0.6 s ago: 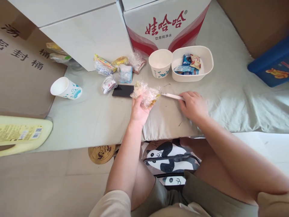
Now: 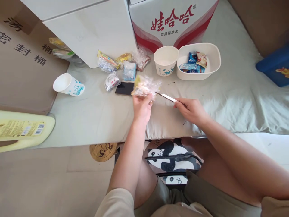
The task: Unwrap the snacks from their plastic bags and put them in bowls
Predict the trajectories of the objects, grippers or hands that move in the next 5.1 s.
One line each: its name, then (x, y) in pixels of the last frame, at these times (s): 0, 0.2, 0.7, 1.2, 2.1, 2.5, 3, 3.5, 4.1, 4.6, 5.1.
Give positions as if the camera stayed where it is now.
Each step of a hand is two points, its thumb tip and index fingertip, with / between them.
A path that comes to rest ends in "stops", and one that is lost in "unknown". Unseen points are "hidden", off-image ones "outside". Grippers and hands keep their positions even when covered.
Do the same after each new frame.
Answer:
yellow snack packet: (144, 87) (147, 90) (155, 93) (166, 98) (167, 100) (167, 103) (166, 104) (165, 106) (201, 66) (191, 55) (191, 55)
clear plastic wrap of the yellow snack: (148, 87) (150, 90) (159, 93) (164, 96) (165, 101) (168, 106) (164, 122) (159, 120) (165, 111) (163, 112) (163, 116)
white utility knife: (171, 99) (181, 93) (193, 92) stops
left hand: (154, 93)/(143, 88) (155, 94)/(142, 88) (162, 99)/(151, 88) (157, 93)/(154, 101) (152, 97)/(146, 93) (153, 100)/(149, 99) (153, 102)/(150, 100) (147, 95)/(143, 99) (137, 93)/(135, 95) (149, 93)/(147, 99) (146, 106)/(144, 100)
right hand: (176, 103)/(174, 108) (186, 98)/(182, 98) (177, 106)/(172, 97) (175, 107)/(172, 93) (185, 98)/(186, 84) (190, 105)/(188, 106) (175, 113)/(169, 106) (172, 109)/(168, 100) (207, 65)/(195, 70) (177, 105)/(172, 100) (176, 109)/(172, 109)

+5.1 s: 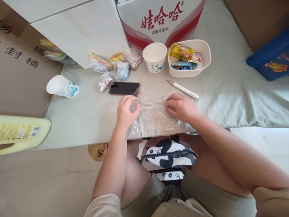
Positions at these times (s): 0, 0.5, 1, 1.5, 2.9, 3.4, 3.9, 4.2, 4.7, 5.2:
clear plastic wrap of the yellow snack: (156, 115) (158, 112) (158, 117) (157, 127) (153, 111) (156, 118) (155, 111) (154, 111) (162, 91) (165, 99)
left hand: (139, 105)/(137, 99) (145, 116)/(142, 103) (142, 123)/(142, 111) (130, 118)/(129, 118) (148, 110)/(147, 106) (143, 103)/(146, 112) (148, 110)/(146, 105) (145, 106)/(144, 103) (146, 97)/(139, 92) (167, 99)/(164, 97)
right hand: (168, 107)/(165, 107) (171, 114)/(170, 97) (173, 116)/(170, 107) (180, 115)/(180, 115) (158, 108)/(159, 106) (166, 98)/(169, 109) (163, 104)/(167, 101) (161, 106)/(166, 104) (174, 92)/(177, 87) (168, 100)/(170, 96)

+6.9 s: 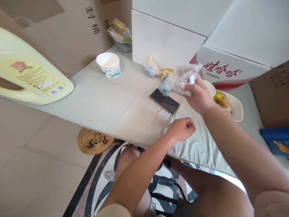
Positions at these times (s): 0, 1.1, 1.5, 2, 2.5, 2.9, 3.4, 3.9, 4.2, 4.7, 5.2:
white utility knife: hidden (221, 122) (214, 126) (233, 132) stops
white and brown snack packet: (184, 80) (201, 118) (191, 113) (201, 124) (201, 126) (208, 128) (202, 132) (203, 134) (204, 133) (248, 110) (244, 114)
clear plastic wrap of the white and brown snack: (182, 80) (203, 118) (193, 113) (202, 121) (198, 127) (207, 129) (202, 141) (203, 147) (207, 146) (201, 134) (195, 135)
left hand: (193, 127)/(193, 129) (205, 121)/(196, 109) (189, 114)/(186, 104) (197, 114)/(191, 113) (170, 111)/(175, 105) (193, 118)/(193, 118) (189, 129)/(187, 121) (196, 125)/(191, 127) (203, 120)/(193, 121) (186, 113)/(183, 115) (183, 109)/(182, 110)
right hand: (183, 85)/(178, 72) (221, 127)/(210, 124) (218, 130)/(210, 129) (206, 131)/(205, 119) (224, 137)/(221, 131) (230, 133)/(224, 131) (230, 139)/(221, 135) (211, 140)/(202, 133) (204, 141)/(203, 126) (252, 117)/(260, 108) (208, 141)/(199, 131)

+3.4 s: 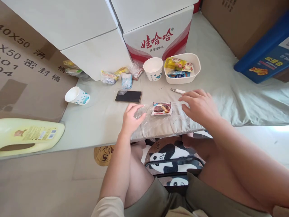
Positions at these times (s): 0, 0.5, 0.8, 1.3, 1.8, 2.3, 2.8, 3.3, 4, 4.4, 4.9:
white and brown snack packet: (161, 108) (161, 110) (164, 108) (187, 66) (183, 72) stops
clear plastic wrap of the white and brown snack: (160, 118) (163, 121) (165, 120) (162, 111) (158, 114) (163, 120) (165, 119) (159, 121) (159, 112) (155, 109) (155, 123)
left hand: (146, 114)/(144, 107) (152, 106)/(150, 110) (150, 100)/(147, 104) (141, 101)/(139, 104) (137, 99)/(136, 100) (155, 122)/(158, 109) (150, 122)/(150, 112) (141, 113)/(140, 116) (136, 106)/(130, 108) (136, 109)/(130, 103) (140, 106)/(137, 104)
right hand: (183, 102)/(179, 102) (167, 112)/(161, 110) (166, 115)/(161, 103) (191, 70)/(199, 55) (173, 113)/(165, 108) (175, 116)/(168, 105) (178, 112)/(174, 104) (178, 106)/(176, 108) (177, 100)/(178, 93) (179, 116)/(173, 103) (169, 139)/(163, 139)

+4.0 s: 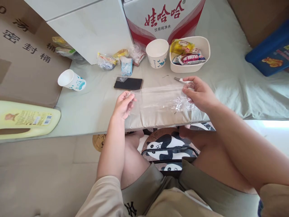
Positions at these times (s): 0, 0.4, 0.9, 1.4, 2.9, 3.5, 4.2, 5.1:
clear plastic wrap of the white and brown snack: (160, 101) (156, 99) (155, 113) (158, 115) (159, 103) (162, 106) (161, 96) (166, 86)
left hand: (136, 94)/(130, 97) (136, 97)/(130, 90) (140, 95)/(137, 92) (148, 94)/(144, 98) (155, 101)/(156, 98) (152, 92)/(151, 100) (158, 96)/(155, 93) (164, 90)/(159, 86)
right hand: (181, 90)/(182, 82) (181, 107)/(176, 93) (169, 129)/(162, 129) (169, 134)/(160, 132) (164, 95)/(163, 95) (169, 91)/(173, 98) (166, 92)/(169, 94) (172, 86)/(171, 87)

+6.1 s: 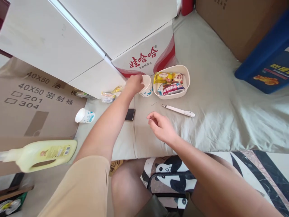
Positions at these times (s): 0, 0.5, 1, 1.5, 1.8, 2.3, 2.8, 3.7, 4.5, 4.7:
white utility knife: (179, 111) (179, 111) (179, 111) (179, 111) (179, 111) (179, 111) (179, 111) (164, 109) (157, 122) (169, 113)
plastic-wrapped light blue snack packet: (121, 100) (121, 100) (121, 100) (124, 99) (124, 102) (123, 100) (152, 118) (153, 120) (134, 115) (140, 117)
left hand: (140, 88)/(141, 85) (134, 79)/(135, 81) (117, 111)/(120, 111) (122, 95)/(124, 94) (121, 99)/(122, 99) (118, 97)/(116, 98) (148, 121)/(147, 117) (155, 133)/(151, 117) (137, 118)/(131, 113) (143, 120)/(134, 113)
right hand: (149, 122)/(147, 121) (147, 124)/(145, 124) (144, 133)/(142, 134) (146, 128)/(142, 129) (146, 131)/(142, 132) (146, 126)/(144, 123) (154, 117)/(156, 108) (158, 120)/(162, 115) (160, 125)/(159, 129) (171, 117)/(169, 116)

